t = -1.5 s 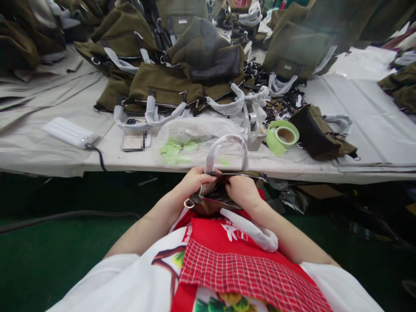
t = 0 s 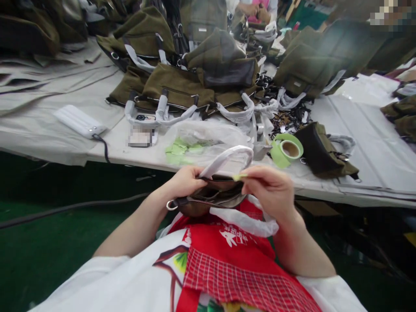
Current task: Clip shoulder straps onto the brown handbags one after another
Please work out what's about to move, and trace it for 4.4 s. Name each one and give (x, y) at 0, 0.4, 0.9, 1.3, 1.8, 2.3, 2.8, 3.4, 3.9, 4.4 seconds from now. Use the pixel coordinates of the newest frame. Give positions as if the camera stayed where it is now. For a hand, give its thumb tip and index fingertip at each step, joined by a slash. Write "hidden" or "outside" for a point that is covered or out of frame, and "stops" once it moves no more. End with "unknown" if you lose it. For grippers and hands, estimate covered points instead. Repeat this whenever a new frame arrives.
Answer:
olive-brown handbag with white-wrapped handles: (213, 194) (214, 196) (220, 201) (218, 202) (218, 198) (235, 207) (231, 210) (225, 202) (222, 200) (225, 196)
left hand: (208, 185)/(213, 184) (214, 180)/(219, 178) (229, 185)/(231, 184) (226, 186)/(227, 183) (236, 215)/(255, 214) (229, 191)/(237, 193) (233, 191)/(223, 201) (230, 175)/(228, 181) (228, 173)/(227, 180) (234, 169)/(234, 175)
right hand: (246, 174)/(241, 171) (225, 188)/(224, 189) (229, 185)/(224, 190) (207, 203)/(201, 207) unknown

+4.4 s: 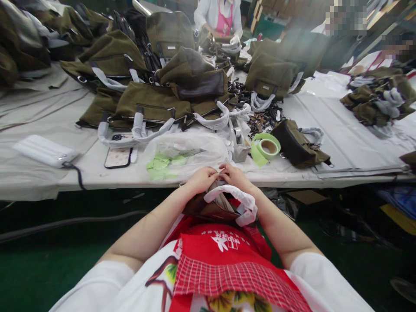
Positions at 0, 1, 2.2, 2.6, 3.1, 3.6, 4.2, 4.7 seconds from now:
left hand: (218, 174)/(219, 181) (210, 180)/(211, 187) (222, 179)/(220, 181) (219, 178)/(217, 185) (216, 184)/(215, 190) (207, 184)/(207, 194) stops
right hand: (221, 175)/(218, 170) (228, 171)/(227, 172) (226, 173)/(225, 174) (236, 167)/(231, 165) (219, 184)/(215, 184) (222, 184)/(217, 187) (227, 198)/(226, 204) (226, 199)/(225, 204)

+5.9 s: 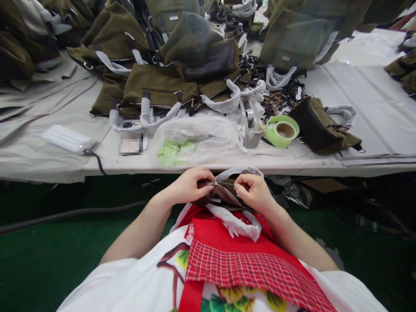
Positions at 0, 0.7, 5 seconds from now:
left hand: (212, 188)/(217, 186) (208, 182)/(208, 184) (258, 47)/(261, 36)
right hand: (236, 187)/(236, 193) (225, 180)/(222, 186) unknown

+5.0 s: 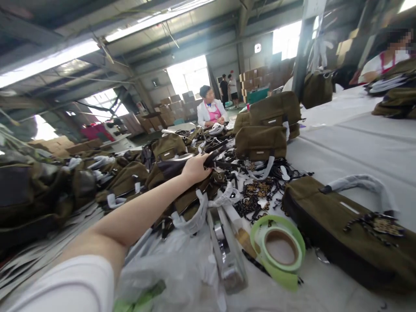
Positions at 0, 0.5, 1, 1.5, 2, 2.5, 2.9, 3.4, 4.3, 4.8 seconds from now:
bunch of coiled dark straps with white ties: (214, 159) (198, 220) (193, 219) stops
left hand: (209, 167)/(210, 158) (182, 242)/(188, 217) outside/(130, 302) outside outside outside outside outside outside outside

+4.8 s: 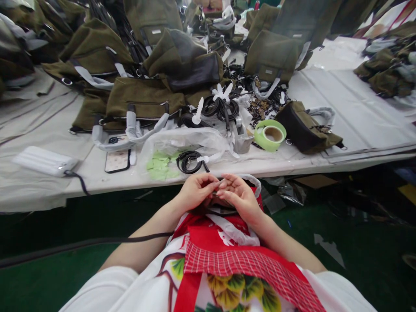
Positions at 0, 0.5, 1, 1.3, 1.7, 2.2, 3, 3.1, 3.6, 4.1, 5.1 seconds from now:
olive-brown handbag with white-wrapped handles: (216, 203) (218, 202) (218, 206) (218, 207) (212, 203) (212, 200) (221, 200) (222, 206) (207, 204) (219, 204) (212, 199)
coiled dark shoulder strap: (190, 162) (191, 162) (192, 164) (192, 163) (190, 161) (191, 163) (237, 187) (237, 196) (227, 201) (217, 206) hidden
left hand: (221, 184)/(218, 187) (221, 188)/(219, 194) (220, 197)/(218, 204) (219, 197)/(215, 204) (211, 180)/(211, 180) (184, 164)/(179, 157) (227, 182)/(231, 179) (227, 188)/(231, 187) (237, 203)/(235, 193) (212, 184)/(203, 175) (197, 180)/(195, 180)
right hand: (224, 190)/(223, 180) (222, 194)/(215, 196) (219, 200)/(215, 208) (217, 201)/(216, 209) (222, 197)/(219, 197) (236, 210)/(234, 205) (235, 210)/(229, 209) (235, 213)/(231, 212) (221, 222)/(223, 225) (236, 236)/(236, 235) (234, 212)/(231, 214)

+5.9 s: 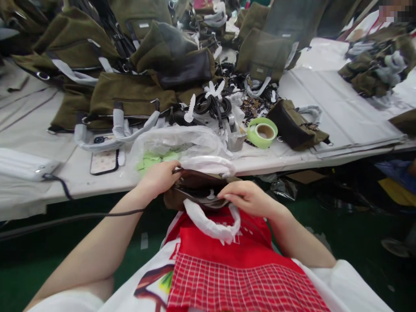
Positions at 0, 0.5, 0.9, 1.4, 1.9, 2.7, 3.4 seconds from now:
olive-brown handbag with white-wrapped handles: (198, 191) (200, 190) (198, 192) (205, 190) (203, 186) stops
metal key-ring charm: hidden hidden hidden hidden (253, 106) (240, 187) (229, 185)
left hand: (181, 173)/(182, 171) (189, 172)/(188, 178) (170, 164)/(166, 159) (193, 171)/(193, 159) (170, 165)/(174, 164) (239, 185)/(233, 190) (228, 184)/(224, 186)
right hand: (228, 193)/(221, 194) (244, 174)/(244, 175) (243, 162)/(241, 167) (248, 121)/(247, 122) (245, 107)/(245, 106) (240, 180)/(236, 181) (233, 188)/(229, 182)

